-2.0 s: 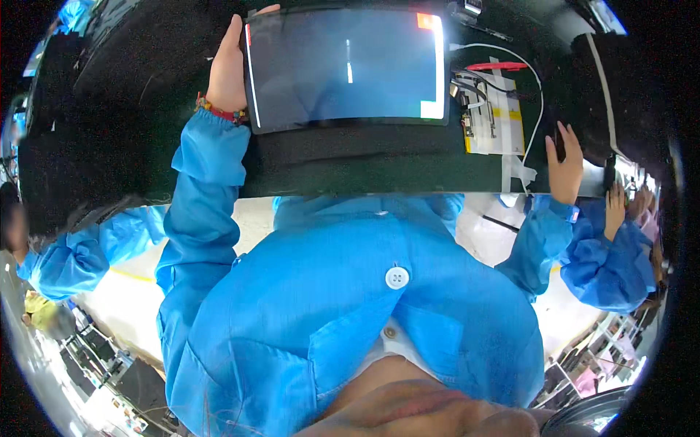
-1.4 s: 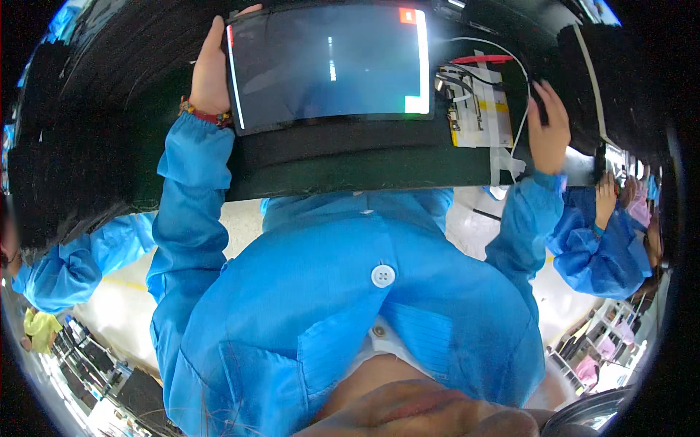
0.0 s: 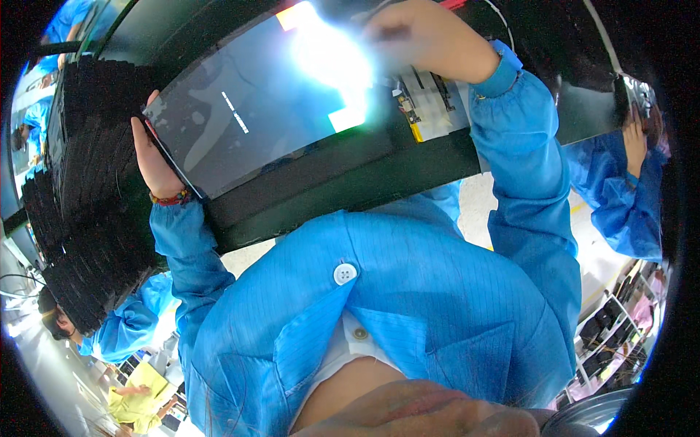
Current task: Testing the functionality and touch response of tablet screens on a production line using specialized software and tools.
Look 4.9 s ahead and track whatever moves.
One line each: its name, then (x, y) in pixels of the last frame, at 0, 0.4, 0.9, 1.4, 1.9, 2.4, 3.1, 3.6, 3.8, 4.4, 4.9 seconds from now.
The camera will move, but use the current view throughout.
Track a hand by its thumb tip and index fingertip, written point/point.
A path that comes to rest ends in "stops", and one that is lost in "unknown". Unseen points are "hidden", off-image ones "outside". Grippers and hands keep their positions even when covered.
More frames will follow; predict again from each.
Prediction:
tablet screen with metal back: (254, 104) (254, 104) (262, 93) (261, 94) (263, 95) (261, 98) (259, 105) (266, 96) (266, 93) (253, 98) (252, 93)
left hand: (134, 120)/(161, 88) (136, 121)/(160, 95) (142, 107)/(171, 77) (148, 107)/(175, 74) (150, 106)/(177, 76) (148, 109)/(175, 76) (147, 109)/(175, 77) (150, 104)/(178, 74) (151, 104)/(180, 75) (140, 118)/(164, 89) (139, 116)/(162, 88)
right hand: (375, 54)/(368, 48) (370, 58)/(367, 50) (387, 57)/(372, 30) (528, 62)/(532, 41) (461, 86)/(451, 59) (402, 44)/(378, 17) (336, 84)/(336, 64) (374, 19)/(366, 2) (367, 16)/(371, 4) (364, 56)/(362, 39) (352, 61)/(346, 47)

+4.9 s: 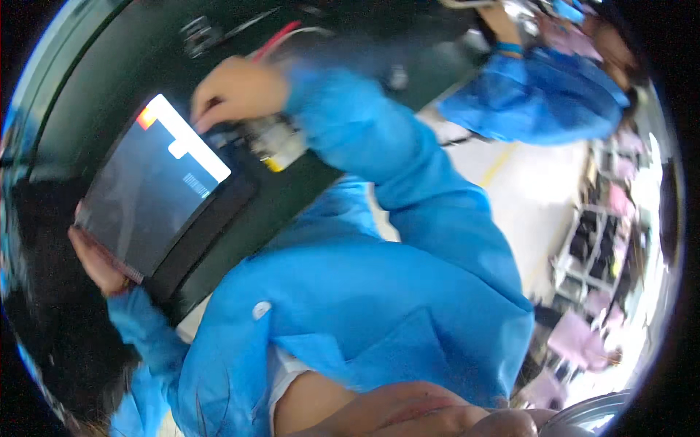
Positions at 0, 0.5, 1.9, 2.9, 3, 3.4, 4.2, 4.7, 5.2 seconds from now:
right hand: (202, 133)/(197, 122) (199, 140)/(195, 131) (221, 165)/(165, 96) (259, 73)/(257, 67) (258, 72)/(256, 67) (262, 73)/(260, 69) (257, 102)/(241, 85) (244, 120)/(220, 82) (236, 119)/(232, 88)

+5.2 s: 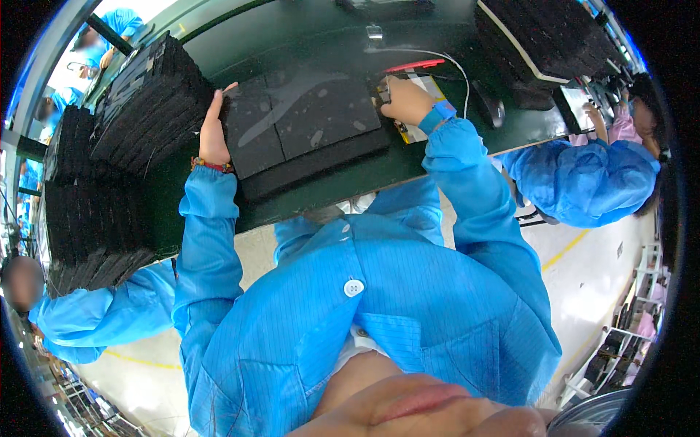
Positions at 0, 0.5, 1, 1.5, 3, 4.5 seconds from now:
tablet screen with metal back: (301, 120) (292, 117) (309, 123) (301, 125) (294, 90) outside
black foam pad: (314, 167) (314, 167) (314, 167) (314, 167) (314, 167) (277, 15)
red pen: (416, 66) (416, 66) (416, 66) (400, 65) (377, 49) hidden
left hand: (218, 94)/(241, 84) (223, 218)/(207, 198) (234, 168)/(257, 142) (329, 174)/(333, 123) (315, 121)/(311, 82) (197, 78)/(213, 71)
right hand: (382, 107)/(385, 86) (401, 83)/(390, 73) (359, 92)/(359, 70) (405, 70)/(409, 63) (349, 76)/(365, 78) outside

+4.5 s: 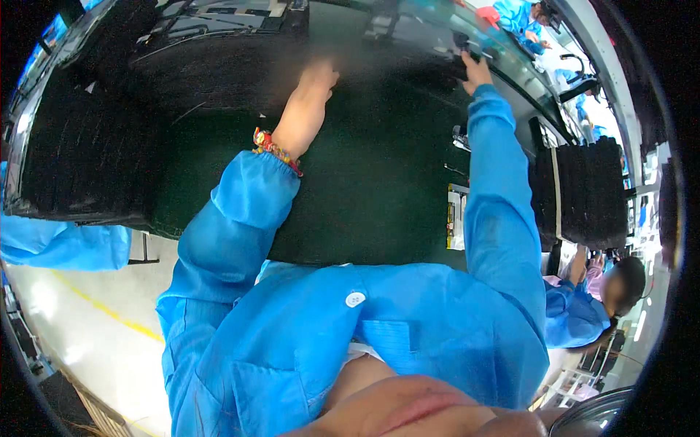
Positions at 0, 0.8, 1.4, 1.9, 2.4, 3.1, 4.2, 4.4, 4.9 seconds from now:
tablet screen with metal back: (219, 19) (219, 19) hidden hidden hidden (406, 198) (418, 249) (412, 196) (359, 192)
black foam pad: hidden hidden hidden hidden hidden (386, 213) hidden hidden (358, 230)
left hand: (321, 65)/(328, 62) (367, 113)/(365, 107) (378, 123)/(374, 118) (380, 131)/(376, 126) (329, 67)/(355, 73) (331, 142)/(333, 149) (359, 244)/(378, 224) (338, 142)/(339, 129) (327, 152)/(299, 157)
right hand: (461, 49)/(480, 56) (363, 5)/(359, 30) outside/(281, 23) outside (451, 31)/outside (464, 215)/(458, 201) (488, 244)/(472, 187) (510, 186)/(511, 158) (470, 202)/(482, 187)

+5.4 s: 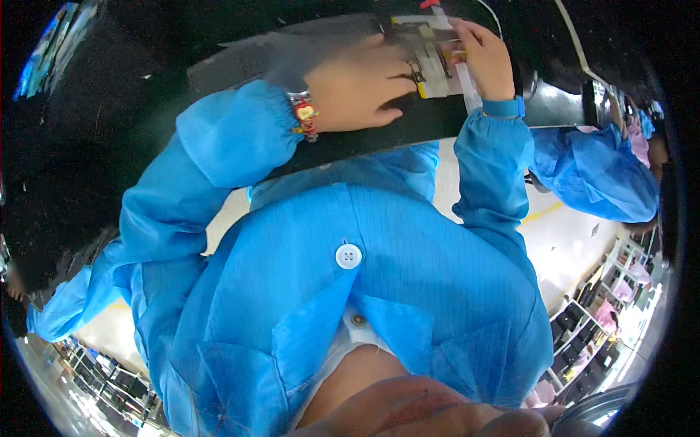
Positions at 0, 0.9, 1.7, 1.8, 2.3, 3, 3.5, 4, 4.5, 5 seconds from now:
tablet screen with metal back: (287, 71) (256, 81) (259, 70) (259, 71) (258, 72) (257, 73) (255, 79) stops
left hand: (393, 112)/(410, 89) (404, 61)/(397, 49) (382, 65)/(383, 56) (384, 65)/(383, 57) unknown
right hand: (457, 28)/(448, 21) (412, 52)/(406, 46) (412, 48)/(409, 38) (413, 49)/(410, 39) (416, 55)/(412, 44) (418, 53)/(413, 45) (417, 48)/(418, 41) (418, 51)/(419, 44) stops

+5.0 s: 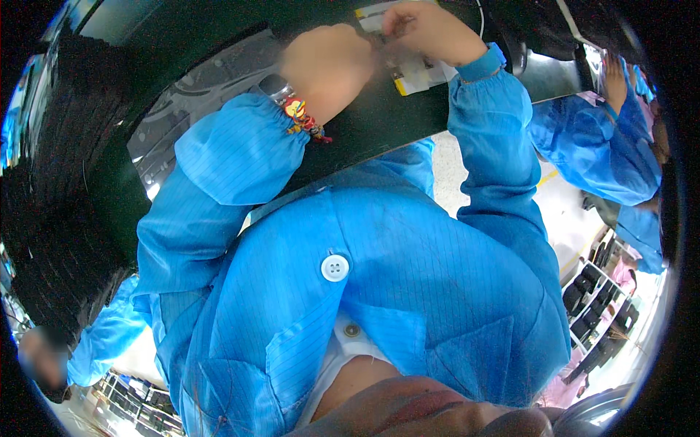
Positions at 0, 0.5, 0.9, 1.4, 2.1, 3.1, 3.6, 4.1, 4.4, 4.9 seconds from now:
tablet screen with metal back: (227, 104) (227, 109) (230, 104) (228, 113) (240, 107) (244, 109) (243, 113) (240, 116) (240, 115) (238, 123)
left hand: (361, 62)/(350, 59) (354, 62)/(346, 59) (366, 51)/(368, 29) (255, 69)/(234, 46) (374, 50)/(364, 34) (348, 53)/(340, 43) (350, 53)/(343, 42) (353, 53)/(345, 43) (353, 58)/(347, 41) (162, 160)/(144, 144)
right hand: (392, 47)/(388, 36) (390, 48)/(388, 35) (382, 36)/(383, 25) (354, 53)/(353, 42) (372, 29)/(367, 23) (382, 22)/(375, 20) (383, 21)/(376, 20) (408, 63)/(390, 44) (407, 69)/(380, 48) (419, 22)/(407, 7)

